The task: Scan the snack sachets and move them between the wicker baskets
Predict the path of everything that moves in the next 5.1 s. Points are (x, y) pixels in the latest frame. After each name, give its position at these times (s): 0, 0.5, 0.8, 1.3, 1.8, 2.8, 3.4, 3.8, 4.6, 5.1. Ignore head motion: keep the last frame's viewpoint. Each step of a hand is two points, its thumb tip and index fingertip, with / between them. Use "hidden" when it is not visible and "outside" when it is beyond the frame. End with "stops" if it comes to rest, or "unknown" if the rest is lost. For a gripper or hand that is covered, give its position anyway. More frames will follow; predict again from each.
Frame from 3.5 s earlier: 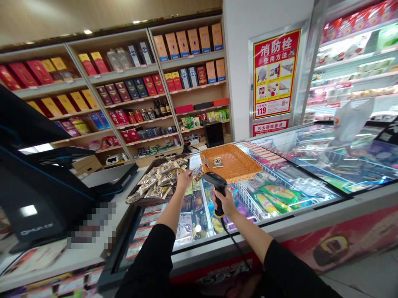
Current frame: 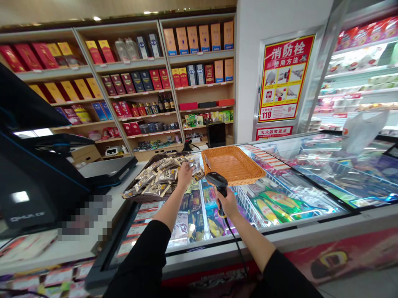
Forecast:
black barcode scanner: (219, 185) (228, 184) (241, 175) (243, 173) (243, 173) (214, 186) (215, 186) (225, 185) (223, 186) (216, 198)
snack sachet: (193, 166) (157, 172) hidden hidden hidden hidden hidden hidden hidden hidden
snack sachet: (207, 162) (207, 162) (207, 162) (207, 160) (209, 157) (191, 168) (191, 166) (165, 160) hidden hidden
left hand: (195, 166)/(191, 167) (163, 174)/(160, 168) (184, 165)/(185, 159) (207, 159)/(205, 158) (206, 158)/(203, 158) (195, 168)/(194, 163) (195, 169)/(194, 163) (169, 164)/(173, 153) (189, 185)/(191, 175) (192, 225)/(192, 213)
right hand: (216, 191)/(218, 194) (223, 189)/(226, 193) (234, 178)/(238, 182) (239, 176)/(242, 181) (239, 177)/(242, 181) (212, 194)/(214, 195) (213, 194)/(214, 196) (221, 189)/(224, 194) (219, 191)/(222, 194) (215, 201)/(216, 198)

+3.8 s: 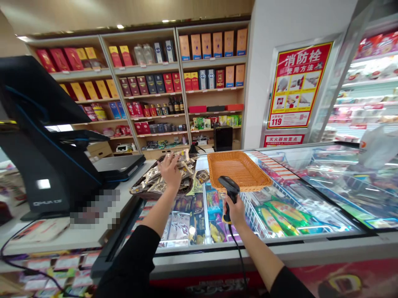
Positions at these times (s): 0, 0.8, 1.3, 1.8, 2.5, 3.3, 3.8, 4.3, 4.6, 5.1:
black barcode scanner: (229, 190) (228, 191) (219, 202) (212, 207) (215, 203) stops
left hand: (176, 164)/(180, 155) (194, 187)/(196, 177) (194, 227)/(195, 215) (198, 225)/(197, 213) (198, 225)/(198, 214) (198, 226)/(197, 214) (199, 230)/(198, 217) (198, 228)/(198, 215) stops
right hand: (225, 194)/(227, 199) (222, 196)/(226, 199) (219, 205)/(219, 203) (212, 207)/(215, 210) (215, 202)/(216, 206) unknown

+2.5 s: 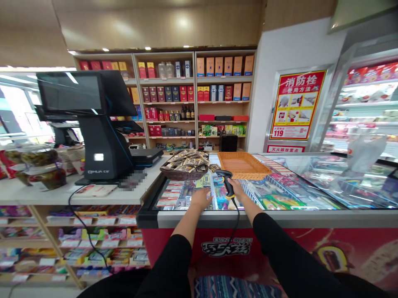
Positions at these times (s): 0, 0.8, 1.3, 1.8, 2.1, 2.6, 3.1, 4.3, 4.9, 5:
black barcode scanner: (226, 180) (227, 181) (227, 181) (226, 180) (228, 179) (228, 179) (227, 179) (230, 164) (224, 170) (223, 170)
left hand: (212, 197)/(211, 191) (212, 197)/(210, 191) (213, 200)/(211, 192) (212, 198)/(211, 191) (211, 199)/(211, 191) (211, 198)/(211, 191) (211, 198)/(210, 191) (206, 153)/(206, 156) (212, 161)/(210, 158) (212, 161)/(210, 158)

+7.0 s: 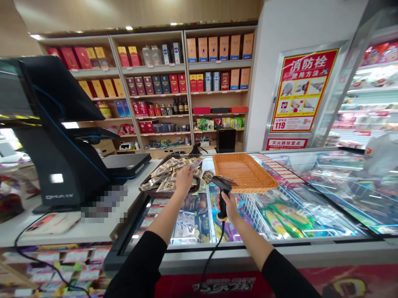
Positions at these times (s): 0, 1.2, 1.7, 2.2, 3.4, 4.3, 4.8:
black barcode scanner: (222, 189) (230, 184) (249, 184) (217, 191) (220, 189) (241, 185) (245, 184)
snack sachet: (195, 165) (207, 167) (233, 178) (229, 179) (229, 179) (229, 179) hidden
snack sachet: hidden hidden hidden (179, 178) (206, 175) (221, 162) (233, 174)
left hand: (192, 169)/(194, 166) (207, 172)/(207, 169) (229, 181)/(230, 179) (183, 184)/(180, 176) (201, 170)/(201, 170) (217, 166)/(222, 164) (229, 176)/(235, 175)
right hand: (222, 191)/(220, 193) (229, 187)/(228, 189) (246, 183)/(244, 187) (217, 193)/(215, 194) (218, 196)/(220, 199) (238, 188)/(235, 189) (241, 187)/(238, 190)

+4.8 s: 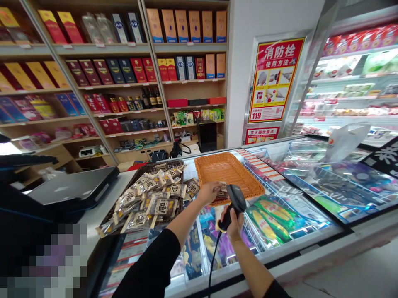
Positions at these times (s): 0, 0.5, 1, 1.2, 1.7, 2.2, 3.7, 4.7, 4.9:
black barcode scanner: (234, 201) (232, 200) (218, 203) (213, 205) (203, 204) (205, 205) (236, 194) (217, 208) (216, 208)
snack sachet: (193, 189) (192, 185) (191, 180) (186, 181) (187, 185) (190, 185) (216, 190) hidden hidden
snack sachet: hidden hidden hidden hidden hidden hidden hidden (165, 205) (164, 196)
right hand: (231, 207)/(227, 209) (231, 206)/(227, 203) (218, 209)/(216, 211) (212, 212)/(211, 214) (202, 212)/(201, 213) (204, 213)/(200, 212) (235, 198)/(232, 198) (214, 213)/(214, 213) (213, 214)/(214, 217)

